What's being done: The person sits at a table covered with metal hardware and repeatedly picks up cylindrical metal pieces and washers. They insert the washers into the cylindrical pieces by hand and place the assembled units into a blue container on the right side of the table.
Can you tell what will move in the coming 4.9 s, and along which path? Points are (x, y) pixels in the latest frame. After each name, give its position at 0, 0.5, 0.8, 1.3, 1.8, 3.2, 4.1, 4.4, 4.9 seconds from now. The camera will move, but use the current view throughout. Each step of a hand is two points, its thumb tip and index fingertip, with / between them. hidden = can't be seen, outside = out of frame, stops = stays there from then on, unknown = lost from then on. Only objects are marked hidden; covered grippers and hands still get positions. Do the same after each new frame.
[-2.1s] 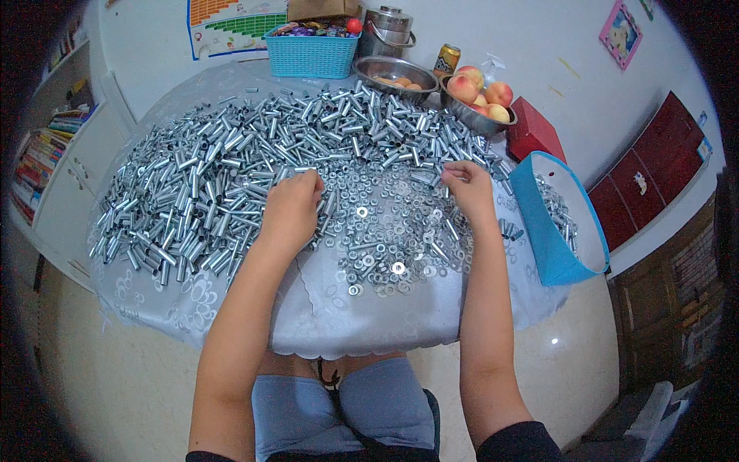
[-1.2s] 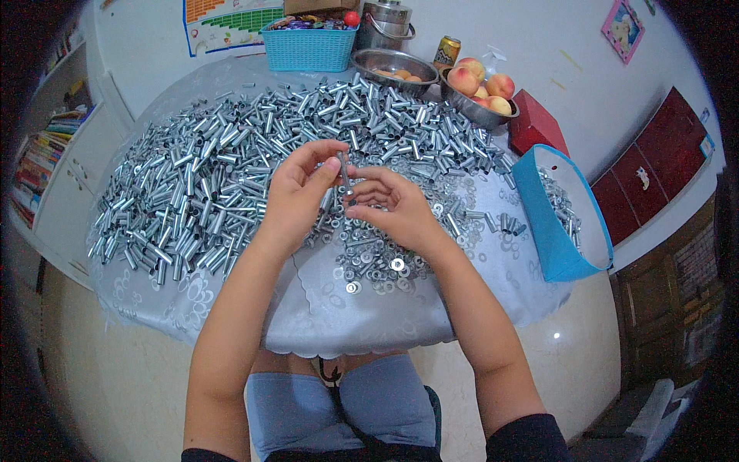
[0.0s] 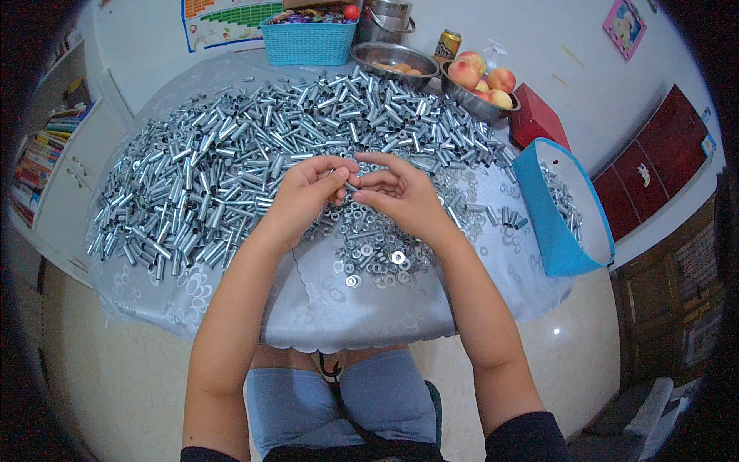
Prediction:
metal cylindrical sleeve: hidden (370, 201) (360, 185) (385, 183) (371, 173) (367, 174) (357, 178) (340, 169) (337, 170)
threaded metal bolt: (350, 186) (351, 187) (348, 178) (354, 178) (347, 175) (376, 188) hidden hidden hidden
left hand: (346, 172)/(356, 170) (340, 175)/(354, 165) (340, 169)/(349, 158) (336, 164)/(345, 156) (332, 158)/(339, 152) (355, 171)/(364, 166) (351, 164)/(349, 193) (340, 150)/(333, 185) (336, 150)/(328, 187)
right hand: (360, 198)/(358, 160) (367, 190)/(363, 158) (373, 190)/(364, 160) (386, 169)/(387, 152) (386, 167)/(384, 156) (381, 166)/(380, 166) (368, 177)/(363, 174) (383, 177)/(384, 173) (389, 201)/(386, 192)

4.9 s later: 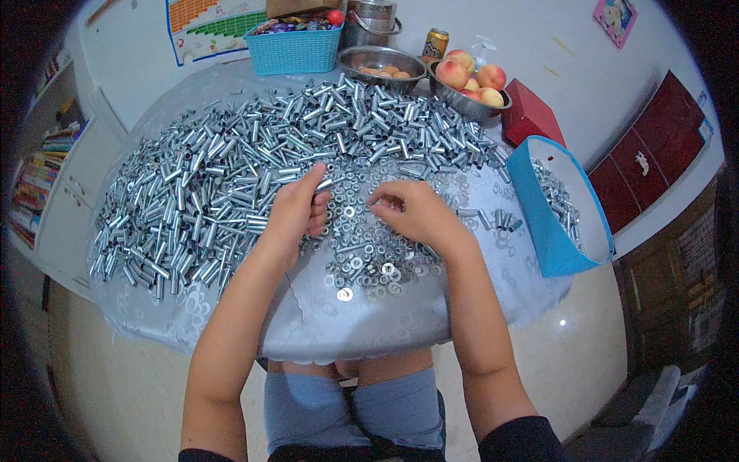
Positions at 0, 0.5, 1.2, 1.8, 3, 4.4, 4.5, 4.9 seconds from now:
metal cylindrical sleeve: (323, 185) (319, 184) (335, 187) (324, 190) (334, 193) stops
flat metal washer: hidden (352, 212) (352, 185) (360, 182) (352, 190) (347, 193) (341, 191) (342, 191)
right hand: (378, 211)/(376, 202) (357, 219)/(354, 207) (359, 190)/(358, 180) (362, 192)/(360, 182) (357, 195)/(358, 188) (357, 189)/(355, 187) (367, 190)/(366, 183) (375, 211)/(378, 200)

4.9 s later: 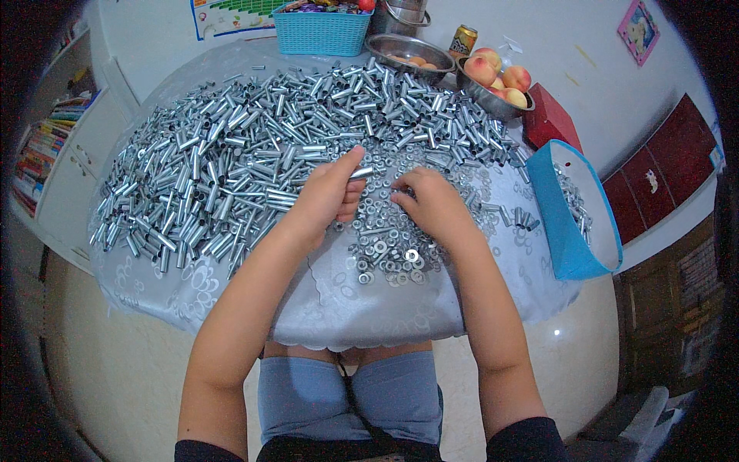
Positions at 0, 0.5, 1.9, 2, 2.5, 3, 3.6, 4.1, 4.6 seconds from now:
metal cylindrical sleeve: (360, 173) (361, 172) (372, 178) (371, 178) (370, 179) (372, 182) (371, 187) (368, 184) (371, 179)
flat metal washer: (371, 171) (370, 170) (381, 178) (380, 177) (380, 178) (382, 181) hidden hidden hidden
small hex nut: (394, 191) (387, 162) (388, 177) (387, 177) (386, 177) (388, 181) hidden hidden hidden
left hand: (361, 148)/(348, 185) (358, 147)/(340, 187) (367, 152)/(360, 201) (365, 149)/(361, 200) (365, 152)/(361, 198) (370, 154)/(362, 200) (370, 158)/(359, 204) (366, 155)/(359, 200) (366, 160)/(361, 195)
right hand: (398, 197)/(401, 187) (390, 170)/(390, 156) (381, 190)/(382, 171) (382, 191)/(385, 163) (388, 186)/(388, 179) (389, 187)/(388, 181) (384, 184)/(387, 198) (382, 173)/(385, 198) (382, 173)/(386, 200)

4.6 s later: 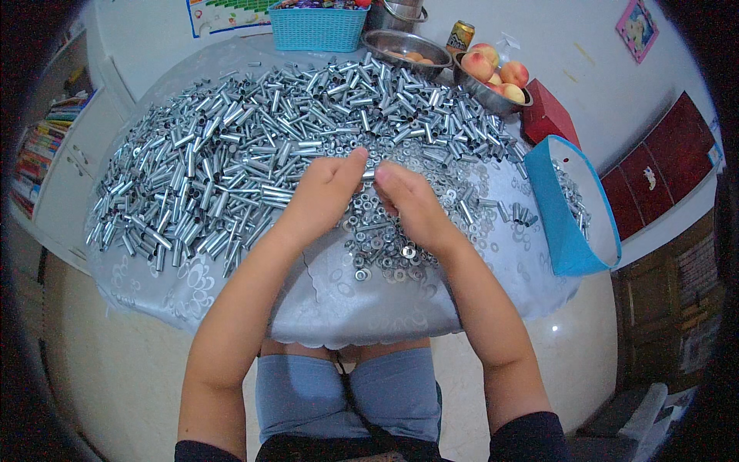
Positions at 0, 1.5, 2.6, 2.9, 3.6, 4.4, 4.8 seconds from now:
left hand: (363, 155)/(358, 191) (365, 158)/(362, 206) (358, 154)/(341, 167) (355, 160)/(340, 171) (356, 215)/(352, 208) (379, 182)/(379, 174) (373, 210)/(377, 197)
right hand: (379, 168)/(383, 196) (384, 176)/(379, 185) (555, 158)/(554, 171) (547, 158)/(547, 169) (478, 132)/(478, 149) (396, 177)/(394, 171) (406, 170)/(408, 166)

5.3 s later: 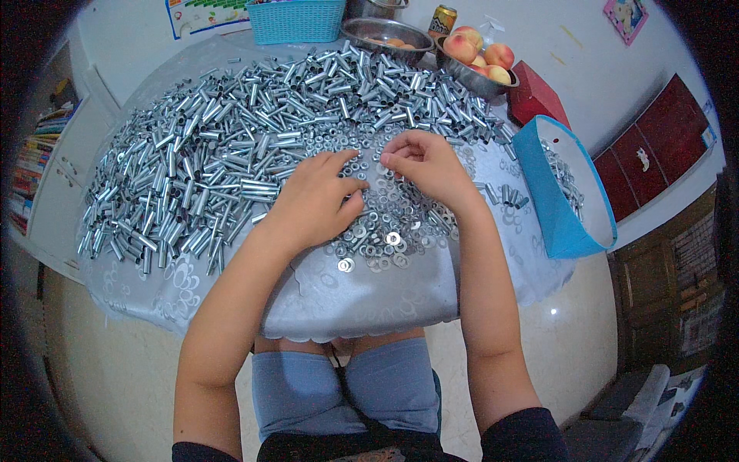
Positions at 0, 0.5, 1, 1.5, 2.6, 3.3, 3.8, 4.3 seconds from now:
flat metal washer: (382, 166) (380, 174) (361, 177) (361, 176) hidden hidden hidden hidden
left hand: (356, 198)/(363, 184) (352, 191)/(355, 179) (345, 177)/(345, 169) (349, 179)/(347, 171) (349, 194)/(353, 181) (354, 198)/(356, 182) stops
right hand: (385, 162)/(387, 157) (380, 171)/(383, 166) (366, 177)/(370, 172) (368, 177)/(371, 172) (378, 191)/(377, 175) (373, 191)/(374, 182) (376, 182)/(375, 173) (377, 189)/(373, 181)

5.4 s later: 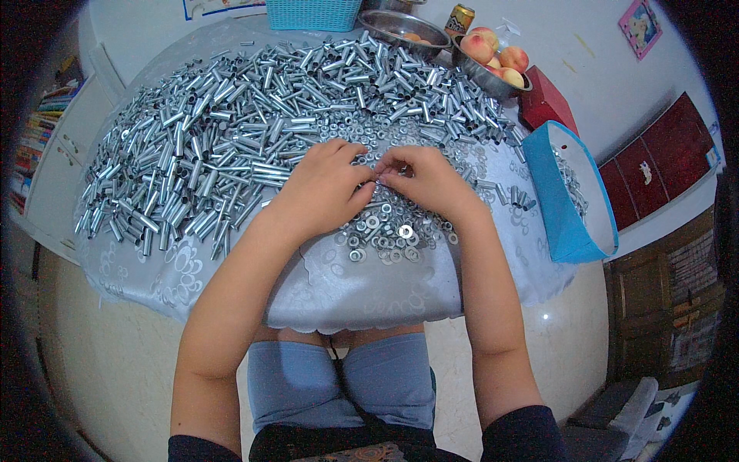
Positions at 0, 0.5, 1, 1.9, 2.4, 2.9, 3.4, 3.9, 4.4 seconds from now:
left hand: (369, 189)/(370, 174) (368, 189)/(369, 174) (369, 189)/(369, 172) (367, 189)/(372, 176) (367, 188)/(372, 174) (350, 173)/(357, 159) (350, 173)/(355, 160) (313, 142)/(325, 128) (296, 152)/(287, 125)
right hand: (387, 178)/(382, 171) (383, 182)/(381, 172) (381, 180)/(377, 165) (392, 179)/(383, 161) (390, 183)/(381, 164) (385, 187)/(371, 160) (383, 189)/(371, 163) (417, 137)/(415, 124) (485, 117)/(482, 111)

